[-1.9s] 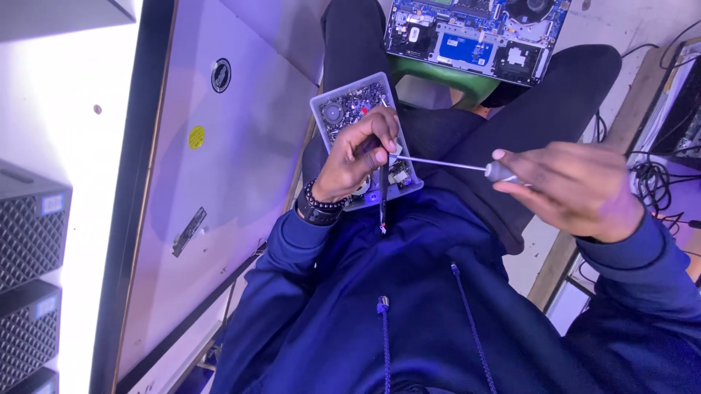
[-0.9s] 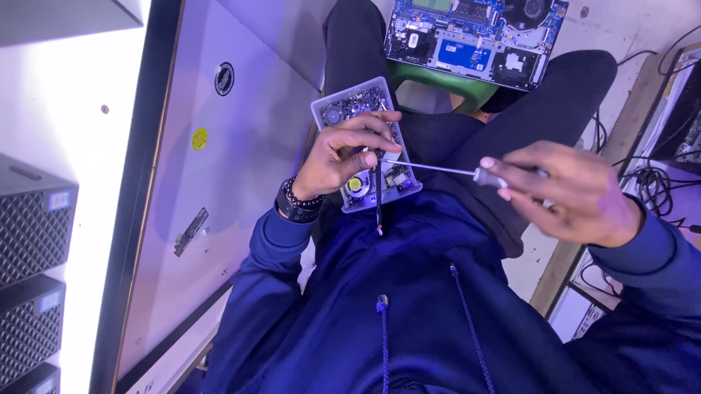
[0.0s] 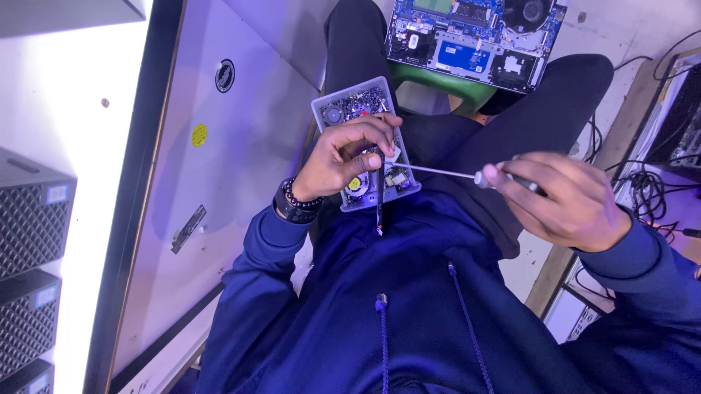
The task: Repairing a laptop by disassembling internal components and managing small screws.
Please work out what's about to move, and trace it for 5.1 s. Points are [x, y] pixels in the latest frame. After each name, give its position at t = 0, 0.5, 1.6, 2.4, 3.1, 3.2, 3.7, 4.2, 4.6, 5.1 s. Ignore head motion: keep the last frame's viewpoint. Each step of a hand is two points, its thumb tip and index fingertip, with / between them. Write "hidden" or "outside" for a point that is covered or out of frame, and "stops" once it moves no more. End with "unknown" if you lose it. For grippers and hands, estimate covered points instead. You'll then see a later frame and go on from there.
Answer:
flat black laptop component with white label: [380, 190] [377, 207] [377, 209] [374, 211] [373, 208] stops
left hand: [384, 159]/[390, 154] [379, 187]/[396, 176] [376, 193]/[388, 183] [377, 197]/[390, 185] [377, 191]/[386, 183] [378, 188]/[387, 181] [381, 186]/[387, 178] [379, 181]/[385, 173] [379, 181]/[385, 173] [380, 190]/[392, 172]
right hand: [498, 183]/[493, 177] [487, 194]/[485, 170] [492, 192]/[485, 181] [487, 196]/[482, 178] [485, 198]/[490, 180] [485, 198]/[499, 187] [469, 198]/[479, 171] [480, 193]/[482, 181] [488, 175]/[490, 198] [465, 165]/[475, 171]

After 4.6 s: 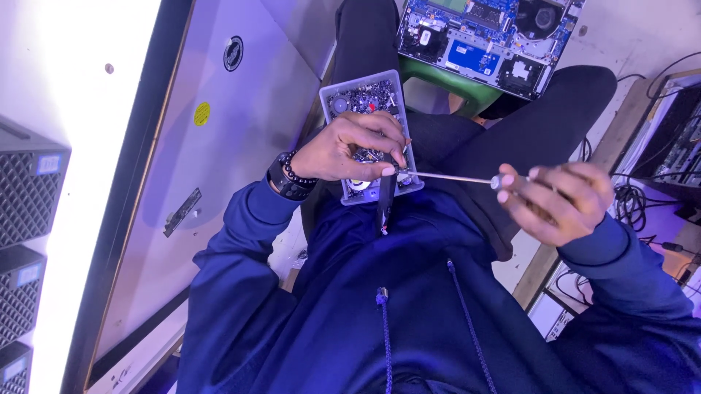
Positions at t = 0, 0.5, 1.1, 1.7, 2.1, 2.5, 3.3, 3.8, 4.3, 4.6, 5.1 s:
grey-handled screwdriver: [496, 183] [502, 175] [450, 172] [504, 206] [579, 213] [579, 206] [588, 245] [583, 230] [549, 210] [548, 211] [566, 207]
flat black laptop component with white label: [388, 192] [386, 195] [397, 178] [415, 194] [507, 192] [519, 186] [540, 184] [522, 200] [497, 191] [494, 188] [491, 181]
left hand: [396, 173]/[403, 164] [398, 181]/[412, 164] [393, 187]/[392, 177] [427, 192]/[424, 181] [508, 184]/[511, 172] [513, 171]/[527, 158] [536, 171]/[536, 162] [528, 181]/[528, 167] [493, 165]/[494, 160] [488, 159]/[491, 153] [472, 177]/[473, 165]
right hand: [503, 175]/[504, 197] [479, 163]/[487, 170] [405, 177]/[401, 165] [443, 193]/[442, 179] [512, 195]/[515, 183] [522, 195]/[516, 173] [553, 192]/[558, 176] [545, 200]/[552, 180] [509, 194]/[513, 176] [506, 193]/[508, 176] [503, 194]/[508, 186]

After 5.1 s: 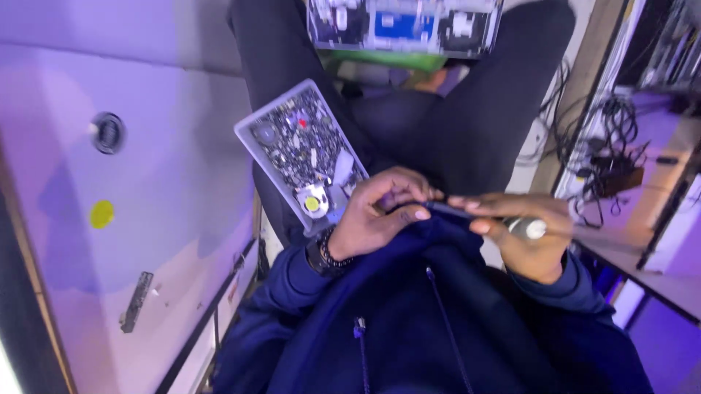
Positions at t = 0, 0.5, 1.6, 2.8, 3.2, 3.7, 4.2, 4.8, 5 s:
grey-handled screwdriver: [536, 229] [551, 222] [506, 101] [552, 146] [511, 146] [486, 147] [484, 137] [434, 11] [412, 6]
flat black laptop component with white label: [449, 210] [453, 205] [508, 160] [465, 191] [442, 189] [430, 195] [420, 193] [412, 190] [410, 193]
left hand: [427, 211]/[425, 197] [429, 208]/[421, 198] [491, 228]/[514, 215] [450, 189]/[445, 186] [423, 186]/[416, 175] [402, 196]/[390, 181] [406, 190]/[387, 177] [393, 202]/[380, 177] [393, 201]/[390, 176]
right hand: [465, 223]/[470, 210] [491, 222]/[487, 205] [509, 125]/[495, 138] [518, 139]/[517, 147] [477, 144]/[471, 143] [440, 149]/[435, 147] [446, 137]/[444, 133] [430, 23]/[433, 4] [414, 20]/[413, 5]

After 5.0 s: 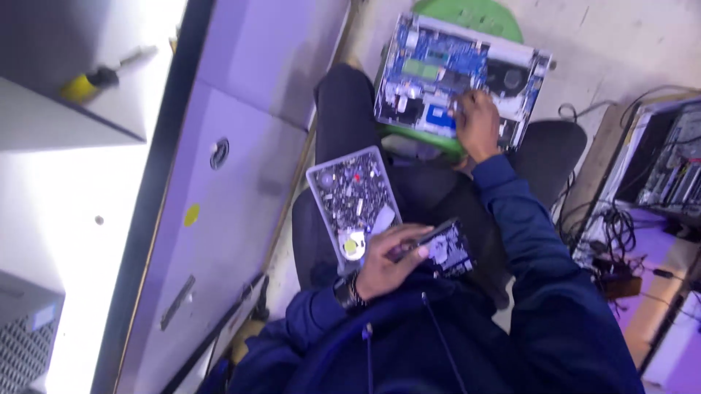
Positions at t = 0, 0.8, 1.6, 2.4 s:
grey-handled screwdriver: [455, 106] [450, 120] stops
flat black laptop component with white label: [445, 250] [430, 259] [419, 266] [433, 283]
yellow and black screwdriver: [105, 77] [105, 77] [140, 76] [516, 245]
left hand: [429, 254]/[429, 232] [402, 247]/[413, 226] [391, 256]/[396, 223] [402, 298]/[423, 240]
right hand: [454, 116]/[456, 106] [388, 49]/[404, 25] [170, 63]/[149, 58] [481, 267]/[502, 229]

